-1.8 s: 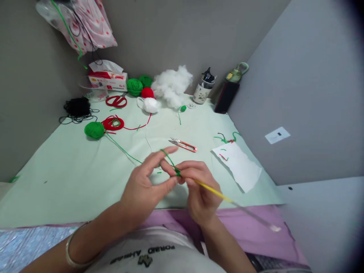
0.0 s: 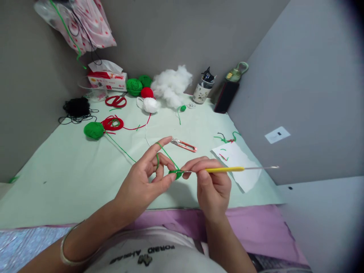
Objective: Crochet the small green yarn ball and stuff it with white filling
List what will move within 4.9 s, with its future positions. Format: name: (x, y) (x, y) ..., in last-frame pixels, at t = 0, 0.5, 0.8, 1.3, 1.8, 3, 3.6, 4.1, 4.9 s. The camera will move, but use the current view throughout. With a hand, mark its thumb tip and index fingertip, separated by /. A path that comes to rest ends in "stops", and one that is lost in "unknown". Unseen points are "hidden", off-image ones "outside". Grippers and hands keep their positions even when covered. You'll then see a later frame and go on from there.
yellow-handled crochet hook: (224, 170) (222, 164) (217, 158) (226, 175) (227, 170) (213, 231) (214, 196) (216, 183) (209, 179)
small green crocheted ball: (176, 174) (178, 174) (177, 175) (174, 175) (176, 175) (174, 169) (170, 163) (170, 160) (166, 161)
left hand: (177, 172)/(171, 138) (175, 172)/(174, 140) (176, 172)/(178, 143) (174, 172)/(176, 144) (178, 178)/(178, 147) (173, 171)/(175, 147) (171, 164)/(167, 143) (173, 163)/(169, 141) (172, 164)/(172, 146)
right hand: (201, 169)/(192, 172) (201, 164)/(194, 167) (203, 160)/(195, 165) (200, 172)/(191, 175) (202, 169)/(194, 171) (184, 184)/(172, 187) (181, 179)/(176, 171) (185, 173)/(178, 170) (182, 170)/(172, 169)

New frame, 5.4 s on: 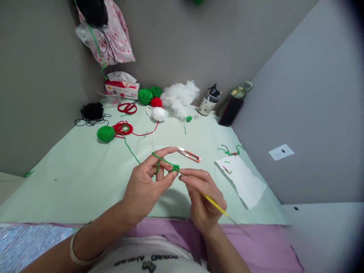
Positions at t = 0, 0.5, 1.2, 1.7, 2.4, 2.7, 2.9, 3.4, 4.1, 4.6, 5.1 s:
yellow-handled crochet hook: (215, 205) (216, 196) (195, 220) (227, 189) (220, 181) (220, 175) (222, 178) (224, 179) (218, 171) (220, 184) (219, 178)
small green crocheted ball: (175, 168) (179, 171) (183, 177) (179, 182) (180, 183) (182, 181) (181, 177) (180, 175) (182, 184) (185, 180) (185, 181)
left hand: (178, 173)/(176, 150) (180, 171)/(178, 154) (183, 179)/(180, 155) (181, 183)/(174, 176) (183, 180)/(176, 176) (181, 177)/(178, 173) (185, 179)/(187, 162) (183, 175)/(183, 154) (188, 181)/(190, 156) (192, 183)/(185, 147) (187, 180)/(184, 148)
right hand: (189, 184)/(180, 181) (192, 182)/(185, 178) (181, 189)/(176, 182) (204, 183)/(195, 181) (202, 177)/(192, 179) (204, 172)/(195, 175) (204, 172)/(196, 174) (204, 173)/(194, 174) (210, 167)/(202, 173) (198, 178)/(192, 177) (202, 173)/(196, 175)

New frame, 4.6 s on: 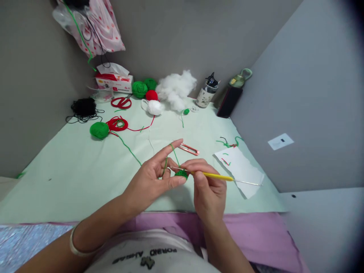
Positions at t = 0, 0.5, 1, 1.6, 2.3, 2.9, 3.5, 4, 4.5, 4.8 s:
yellow-handled crochet hook: (217, 177) (216, 170) (218, 184) (216, 174) (224, 169) (229, 190) (213, 221) (229, 185) (196, 212) (219, 174)
small green crocheted ball: (181, 174) (182, 175) (181, 173) (181, 176) (173, 175) (173, 172) (171, 171) (172, 171) (176, 170) (178, 174)
left hand: (188, 177)/(181, 140) (183, 174)/(180, 141) (185, 172)/(175, 140) (183, 174)/(183, 146) (176, 177)/(181, 149) (175, 174)/(182, 151) (170, 172)/(184, 151) (176, 167)/(180, 150) (182, 169)/(183, 151) (185, 176)/(188, 155)
right hand: (195, 171)/(188, 170) (199, 166)/(192, 168) (191, 174)/(183, 171) (196, 167)/(189, 167) (204, 168)/(192, 173) (201, 181)/(188, 180) (184, 187)/(174, 183) (204, 176)/(194, 174) (184, 181)/(174, 176) (199, 169)/(191, 169)

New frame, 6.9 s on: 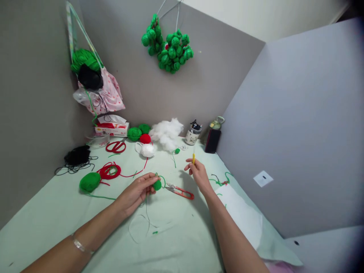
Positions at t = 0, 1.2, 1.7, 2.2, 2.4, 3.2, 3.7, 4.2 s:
yellow-handled crochet hook: (194, 159) (173, 180) stops
small green crocheted ball: (157, 184) (180, 175) (163, 189) (155, 189) (150, 187) (160, 191) stops
tuft of white stuffing: hidden hidden hidden hidden hidden (173, 132) (174, 131) (183, 125)
left hand: (161, 177)/(158, 182) (159, 190)/(159, 199) (154, 179)/(152, 179) (150, 184)/(157, 177) (149, 180)/(150, 179) (150, 152)/(152, 154) (170, 134)/(169, 130) (168, 120)/(169, 114)
right hand: (189, 161)/(187, 161) (179, 171)/(175, 168) (165, 181)/(160, 171) (154, 184)/(150, 194) (151, 187)/(156, 200) (171, 132)/(173, 131) (180, 127)/(180, 127) (187, 120)/(188, 122)

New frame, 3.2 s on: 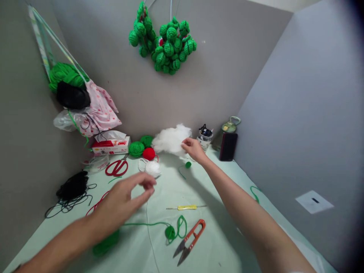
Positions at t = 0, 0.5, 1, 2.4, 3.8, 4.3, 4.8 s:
small green crocheted ball: (170, 233) (170, 233) (170, 233) (170, 186) (169, 183) (165, 186) (166, 183)
tuft of white stuffing: (180, 144) (181, 145) (191, 139) (150, 182) (157, 181) (155, 184) (158, 185)
left hand: (152, 188)/(156, 188) (176, 146)/(175, 141) (173, 132)/(173, 125) (165, 187)/(168, 178) (171, 182)/(170, 180) (165, 186)/(162, 185) (164, 183)/(173, 176)
right hand: (178, 145)/(179, 142) (187, 139)/(188, 139) (197, 133)/(197, 133) (171, 187)/(168, 181) (188, 166)/(183, 166) (175, 179)/(178, 188) (177, 172)/(174, 176)

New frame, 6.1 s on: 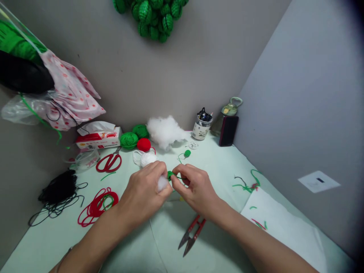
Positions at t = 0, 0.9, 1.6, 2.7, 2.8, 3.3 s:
small green crocheted ball: (170, 175) (182, 169) (175, 167) hidden hidden (176, 167)
tuft of white stuffing: (163, 183) (170, 180) (169, 179) (161, 178) (161, 177) (168, 187)
left hand: (164, 181)/(162, 182) (165, 179)/(178, 176) (172, 176)/(171, 168) (164, 173)/(158, 178) (164, 173)/(158, 178) (176, 171)/(171, 170)
right hand: (175, 175)/(176, 180) (180, 177)/(185, 184) (181, 176)/(179, 183) (172, 179)/(169, 188) (169, 177)/(170, 185) (179, 173)/(184, 180)

